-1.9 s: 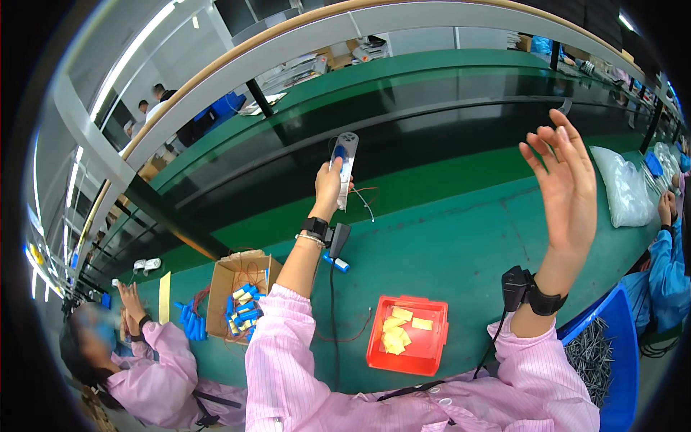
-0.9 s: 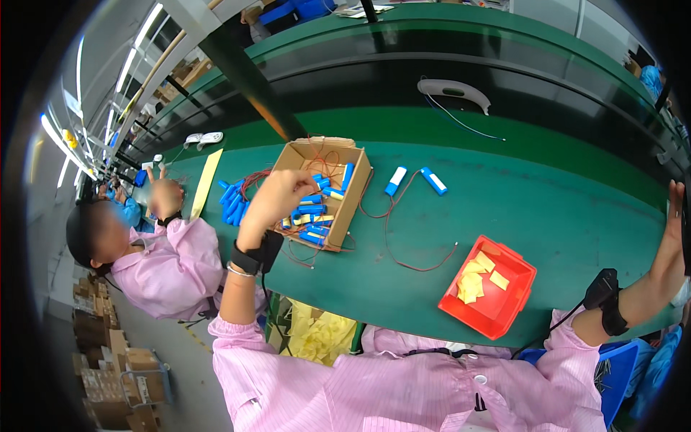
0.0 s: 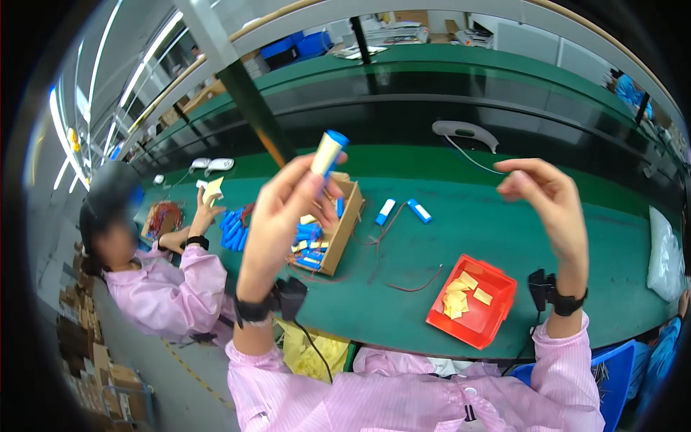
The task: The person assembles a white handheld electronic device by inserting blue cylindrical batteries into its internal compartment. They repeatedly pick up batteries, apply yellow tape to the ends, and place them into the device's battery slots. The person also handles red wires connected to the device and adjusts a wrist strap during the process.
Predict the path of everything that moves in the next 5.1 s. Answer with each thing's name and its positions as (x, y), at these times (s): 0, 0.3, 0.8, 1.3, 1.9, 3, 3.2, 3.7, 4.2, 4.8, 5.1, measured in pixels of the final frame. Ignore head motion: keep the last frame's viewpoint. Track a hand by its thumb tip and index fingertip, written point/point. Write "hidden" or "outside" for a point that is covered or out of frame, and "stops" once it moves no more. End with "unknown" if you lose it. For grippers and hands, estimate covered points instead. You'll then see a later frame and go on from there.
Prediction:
blue battery with red wire: (328, 154) (439, 190) (447, 192) (448, 196) (453, 199) (492, 157) (492, 159) (487, 166) (487, 166) (471, 176) (443, 200)
blue battery with red wire: (419, 211) hidden hidden hidden hidden (417, 212) (408, 201) (409, 222) stops
left hand: (319, 176)/(333, 163) (435, 202)/(436, 188) (444, 185)/(442, 176) (442, 189)/(441, 179) (444, 188)/(443, 190) (429, 215)/(416, 210) (423, 216)/(410, 197) (410, 238)/(399, 209) (410, 237)/(404, 227) (405, 214)/(404, 205) (430, 217)/(428, 206)
right hand: (514, 176)/(499, 164) (459, 193)/(441, 168) (461, 195)/(453, 170) (459, 200)/(456, 174) (465, 198)/(460, 168) (510, 150)/(497, 134) (508, 150)/(496, 133) (506, 154)/(491, 140) (503, 155)/(490, 141) (488, 165)/(473, 151) (467, 189)/(453, 169)

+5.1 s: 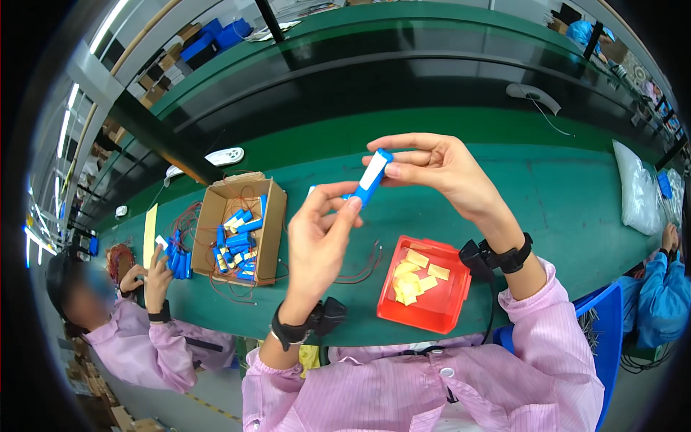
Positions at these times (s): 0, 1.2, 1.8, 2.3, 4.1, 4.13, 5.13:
white plastic device housing: (223, 158) (223, 158) (223, 158) (223, 158) (223, 158) (223, 158) (378, 108)
blue battery with red wire: (373, 177) (359, 207) stops
blue battery with red wire: hidden hidden (360, 155) (415, 126) (491, 62) (506, 62) (571, 70)
yellow tape backing piece: hidden hidden (360, 151) (396, 124) (386, 194) (399, 220) hidden
left hand: (356, 204)/(354, 189) (251, 222)/(246, 216) (371, 169)/(326, 155) (384, 125)/(380, 109) (368, 202)/(368, 192) (380, 227)/(380, 217) (380, 107)/(376, 102)
right hand: (393, 165)/(373, 141) (502, 80)/(465, 60) (388, 166)/(364, 128) (411, 144)/(400, 107) (495, 62)/(483, 47) (510, 60)/(497, 47) (577, 79)/(571, 60)

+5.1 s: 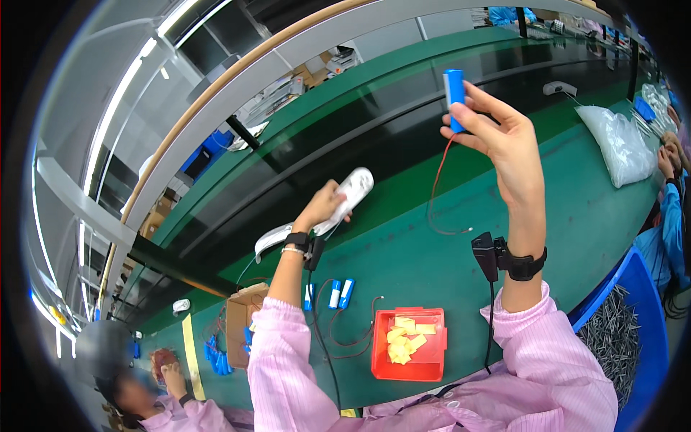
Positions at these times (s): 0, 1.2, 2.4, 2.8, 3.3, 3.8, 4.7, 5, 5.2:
white plastic device housing: (345, 198) (346, 166) (508, 122) stops
white plastic device housing: (274, 238) (274, 238) (274, 238) (274, 238) (274, 238) (274, 238) (274, 238) (274, 238) (415, 162)
blue battery with red wire: (455, 100) (331, 182) (510, 125) stops
blue battery with red wire: hidden hidden hidden (246, 292) (269, 263) (281, 250) (452, 103) (512, 90) (529, 87)
yellow tape backing piece: hidden hidden hidden (271, 271) (319, 225) (318, 219) (387, 310) hidden hidden
left hand: (346, 196)/(343, 191) (331, 184)/(352, 160) (280, 317)/(271, 320) (283, 282)/(267, 280) (313, 230)/(309, 220) (310, 216)/(305, 208) (379, 299)/(372, 296) (405, 195)/(397, 206) (402, 162)/(392, 162)
right hand: (460, 108)/(458, 85) (366, 208)/(347, 183) (398, 143)/(383, 124) (343, 234)/(331, 217) (332, 228)/(318, 203) (338, 229)/(319, 195) (466, 96)/(454, 81) (522, 95)/(512, 79) (532, 93)/(524, 77)

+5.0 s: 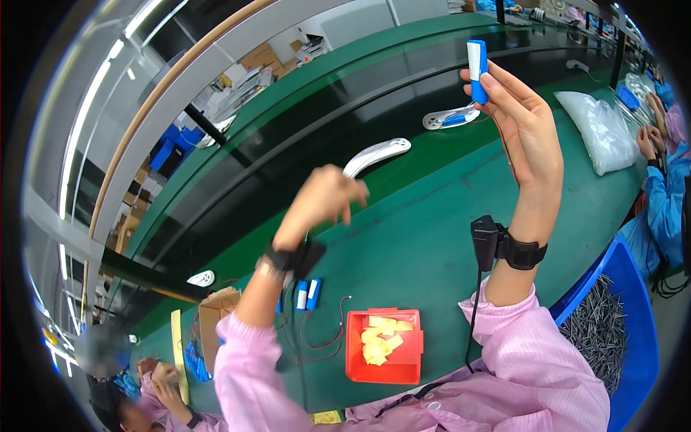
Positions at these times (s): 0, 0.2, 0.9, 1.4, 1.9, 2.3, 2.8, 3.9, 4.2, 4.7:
white plastic device housing: (378, 153) (376, 153) (316, 113) (257, 164) (243, 196) (217, 219) (270, 187) (243, 237) stops
blue battery with red wire: (477, 71) (495, 69) (314, 119) (251, 191) (235, 212) (233, 222) (269, 172) (309, 188) stops
blue battery with red wire: hidden hidden hidden hidden hidden hidden hidden hidden (202, 274) (262, 243)
yellow tape backing piece: hidden hidden hidden hidden hidden hidden hidden hidden (172, 300) (205, 290)
left hand: (363, 192)/(356, 203) (362, 154)/(352, 154) (355, 167)/(324, 130) (341, 203)/(288, 155) (331, 220)/(289, 181) (305, 223)/(290, 189) (282, 170)/(295, 181) (249, 304)/(240, 309) (209, 277)/(201, 279) (246, 248)/(241, 232)
right hand: (490, 77)/(479, 59) (503, 74)/(493, 57) (332, 146)/(334, 102) (297, 194)/(291, 151) (290, 211)/(279, 178) (289, 230)/(273, 202) (365, 118)/(351, 101) (360, 120)/(347, 102) (293, 208)/(283, 192) (267, 247)/(256, 218)

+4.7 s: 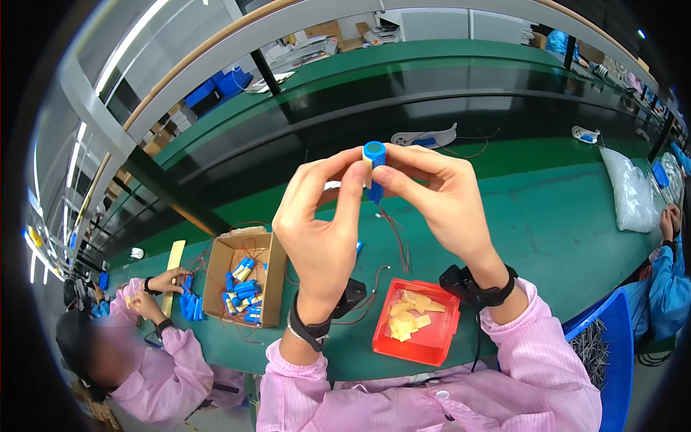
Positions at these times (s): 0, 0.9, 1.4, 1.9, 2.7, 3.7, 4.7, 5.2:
white plastic device housing: (271, 200) (271, 200) (271, 200) (271, 200) (402, 96) (397, 132) (347, 176) (347, 176)
blue battery with red wire: (375, 171) (370, 169) (390, 145) (518, 101) (423, 108) (384, 139) (342, 182) (342, 182)
yellow tape backing piece: (367, 173) (357, 168) (354, 158) (437, 330) stops
left hand: (356, 169)/(355, 153) (348, 167)/(349, 157) (328, 162)/(339, 159) (399, 205)/(399, 210) (379, 117)/(398, 103) (386, 150)/(393, 153) (249, 228)/(259, 231) (264, 270)/(252, 274)
right hand: (381, 175)/(372, 147) (376, 178)/(371, 146) (402, 149)/(400, 122) (533, 97)/(518, 80) (436, 129)/(437, 94) (421, 157)/(411, 124) (508, 105)/(498, 87) (472, 113)/(461, 92)

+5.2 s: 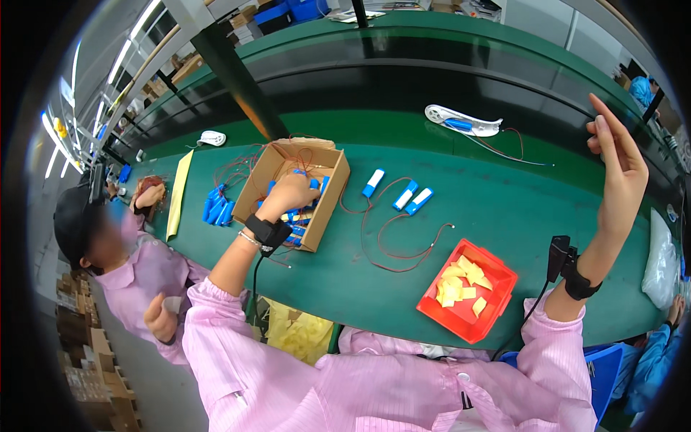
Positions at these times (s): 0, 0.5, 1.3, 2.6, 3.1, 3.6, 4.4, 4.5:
blue battery with red wire: hidden (364, 173) (523, 136) (505, 126) (525, 122) (577, 104) (440, 221) (443, 218)
yellow tape backing piece: hidden (326, 181) (462, 140) (461, 132) (461, 128) (464, 287) hidden hidden
left hand: (315, 190)/(299, 191) (323, 190)/(333, 171) (455, 133)/(456, 113) (454, 125)/(452, 118) (436, 133)/(439, 128) (455, 277)/(462, 271) (411, 232)/(404, 222) (414, 229)/(407, 219)
right hand: (595, 120)/(590, 99) (566, 141)/(556, 102) (478, 166)/(468, 131) (479, 158)/(475, 120) (509, 137)/(494, 106) (575, 115)/(567, 92) (502, 143)/(493, 115) (504, 143)/(495, 115)

